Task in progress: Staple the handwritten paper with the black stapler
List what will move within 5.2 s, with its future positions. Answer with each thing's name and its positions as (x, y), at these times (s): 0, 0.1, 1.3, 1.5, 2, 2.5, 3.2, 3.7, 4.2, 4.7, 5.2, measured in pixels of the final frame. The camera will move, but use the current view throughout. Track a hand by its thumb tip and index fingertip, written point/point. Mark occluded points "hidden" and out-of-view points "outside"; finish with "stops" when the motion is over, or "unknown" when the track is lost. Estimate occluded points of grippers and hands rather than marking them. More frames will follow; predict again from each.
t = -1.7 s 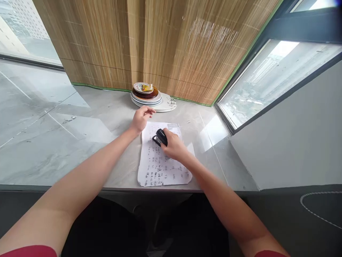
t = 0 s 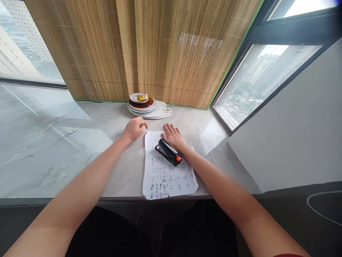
black stapler with orange button: (168, 152) (168, 152) (169, 142) (166, 140) (168, 142) (168, 142) (168, 142) (172, 125) (167, 127) (169, 137) (167, 146)
left hand: (145, 126)/(148, 128) (148, 128)/(152, 129) (151, 127)/(155, 128) (145, 126)/(149, 127) (153, 132)/(156, 132) (156, 134)/(160, 135) (150, 127)/(153, 125) (156, 130)/(150, 130) (158, 133)/(152, 132) (151, 124)/(151, 122) (162, 132)/(160, 122)
right hand: (161, 133)/(164, 125) (162, 133)/(165, 125) (165, 137)/(164, 136) (164, 139)/(161, 137) (168, 148)/(164, 141) (180, 141)/(185, 137) (172, 141)/(172, 136) (170, 130)/(167, 124) (167, 135)/(160, 126) (169, 144)/(167, 139) (164, 139)/(158, 136)

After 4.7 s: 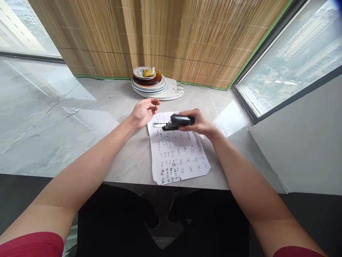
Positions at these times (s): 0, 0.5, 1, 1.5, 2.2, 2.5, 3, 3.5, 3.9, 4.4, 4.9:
black stapler with orange button: (179, 122) (176, 132) (176, 132) (176, 132) (178, 119) (178, 119) (178, 119) (178, 119) (178, 119) (180, 119) (178, 118)
small strip of staples: (154, 108) hidden hidden hidden (195, 107) stops
small strip of staples: hidden hidden (150, 108) (155, 105) (160, 110) (163, 110) hidden hidden hidden hidden hidden
left hand: (158, 106)/(158, 102) (171, 115)/(169, 104) (151, 106)/(152, 103) (155, 110)/(154, 107) (159, 109)/(163, 107) (165, 113)/(167, 110) (167, 121)/(168, 120) (165, 119)/(165, 117) (166, 120)/(166, 119) (163, 121)/(166, 116) (167, 121)/(170, 114)
right hand: (178, 130)/(177, 124) (173, 124)/(165, 120) (194, 109)/(192, 103) (183, 114)/(176, 115) (175, 123)/(180, 122) (175, 123)/(180, 122) (175, 123)/(182, 121) (175, 123)/(181, 121) (175, 122)/(182, 121) (176, 123)/(181, 122) (175, 121)/(175, 117)

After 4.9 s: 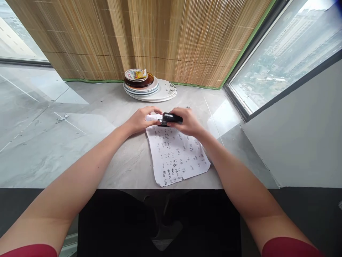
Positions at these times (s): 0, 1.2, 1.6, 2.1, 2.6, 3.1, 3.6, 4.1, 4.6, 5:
black stapler with orange button: (170, 119) (180, 117) (181, 120) (181, 119) (183, 120) (182, 126) (180, 122) (177, 119) stops
handwritten white paper: (176, 149) (147, 159) (146, 158) (143, 158) (144, 158) (148, 159) (151, 159) stops
left hand: (161, 123)/(163, 116) (164, 132)/(172, 126) (163, 129)/(169, 129) (163, 131)/(171, 132) (163, 131)/(173, 128) (165, 130)/(170, 128) (165, 141)/(174, 135) (162, 143)/(171, 133) (163, 143)/(173, 132) (165, 142)/(174, 132)
right hand: (168, 123)/(168, 119) (178, 119)/(174, 117) (178, 122)/(173, 117) (178, 122)/(173, 119) (180, 123)/(176, 120) (179, 130)/(172, 125) (175, 126)/(168, 120) (172, 121)/(167, 114) (171, 121)/(164, 117) (171, 120)/(164, 116)

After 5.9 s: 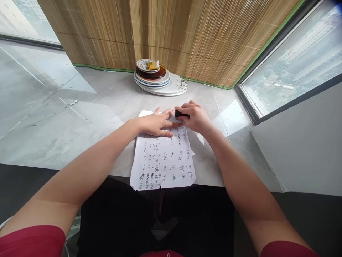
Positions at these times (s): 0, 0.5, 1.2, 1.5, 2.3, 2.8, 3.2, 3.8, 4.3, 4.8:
black stapler with orange button: (182, 115) (198, 113) (170, 130) (189, 133) (182, 133) (182, 133) (182, 133) (182, 133) (176, 123) (178, 125)
handwritten white paper: (162, 151) (162, 151) (153, 151) (177, 146) (177, 146) (130, 151) (174, 143) stops
left hand: (172, 136)/(182, 126) (173, 135)/(180, 118) (162, 117)/(172, 111) (158, 105)/(164, 106) (136, 88)/(145, 90) (122, 88)/(129, 86) (150, 103)/(155, 101) (166, 117)/(168, 115) (163, 115)/(167, 114) (163, 115)/(168, 114)
right hand: (181, 115)/(174, 113) (194, 115)/(197, 113) (170, 133)/(173, 131) (185, 131)/(192, 130) (181, 111)/(187, 103) (135, 109)/(141, 97) (174, 113)/(179, 104) (181, 106)/(183, 113) (174, 125)/(172, 119) (188, 113)/(189, 119)

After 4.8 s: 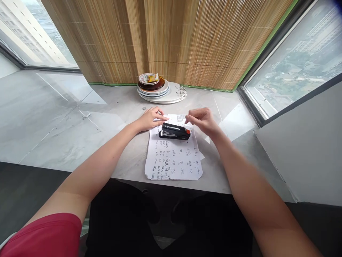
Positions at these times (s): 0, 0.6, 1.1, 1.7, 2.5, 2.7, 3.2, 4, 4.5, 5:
black stapler with orange button: (175, 132) (175, 131) (175, 131) (186, 110) (180, 112) (187, 109) (176, 135) stops
small strip of staples: hidden hidden hidden hidden (160, 108) (159, 108) (164, 111) (187, 112) (203, 113) (203, 113)
small strip of staples: (144, 109) (144, 109) (144, 109) (144, 109) (144, 109) (144, 109) (144, 109) (144, 109) (144, 109) (153, 107)
left hand: (163, 122)/(168, 121) (164, 123)/(168, 120) (164, 122)/(168, 120) (160, 108)/(162, 107) (163, 108)/(165, 110) (161, 107)/(164, 108) (165, 110)/(166, 114) (170, 113)/(170, 120) (143, 110)/(145, 107) (152, 108)/(155, 109)
right hand: (183, 120)/(185, 126) (189, 133)/(203, 131) (186, 125)/(199, 128) (185, 114)/(182, 111) (184, 116)/(177, 113) (188, 112)/(184, 109) (178, 141)/(176, 136) (175, 126)/(166, 116) (191, 115)/(191, 106) (188, 114)/(185, 113)

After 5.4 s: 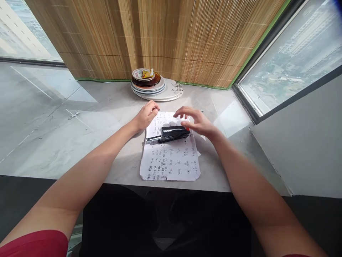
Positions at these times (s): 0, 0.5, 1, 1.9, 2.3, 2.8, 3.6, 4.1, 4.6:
black stapler with orange button: (174, 133) (178, 119) (178, 120) (175, 121) (195, 103) (191, 117) (183, 117) (181, 118) (179, 119)
handwritten white paper: (170, 147) (170, 147) (170, 147) (170, 147) (171, 146) (155, 151) (161, 156) stops
left hand: (158, 110)/(158, 112) (162, 115)/(163, 116) (164, 122)/(165, 122) (165, 121)/(167, 119) (166, 125)/(171, 120) (169, 131)/(177, 125) (172, 137)/(180, 130) stops
right hand: (179, 123)/(175, 119) (177, 123)/(175, 117) (177, 123)/(176, 118) (172, 124)/(171, 117) (190, 106)/(191, 97) (187, 117)/(184, 111) (181, 117)/(173, 113) (179, 119)/(170, 116) (179, 119)/(170, 118)

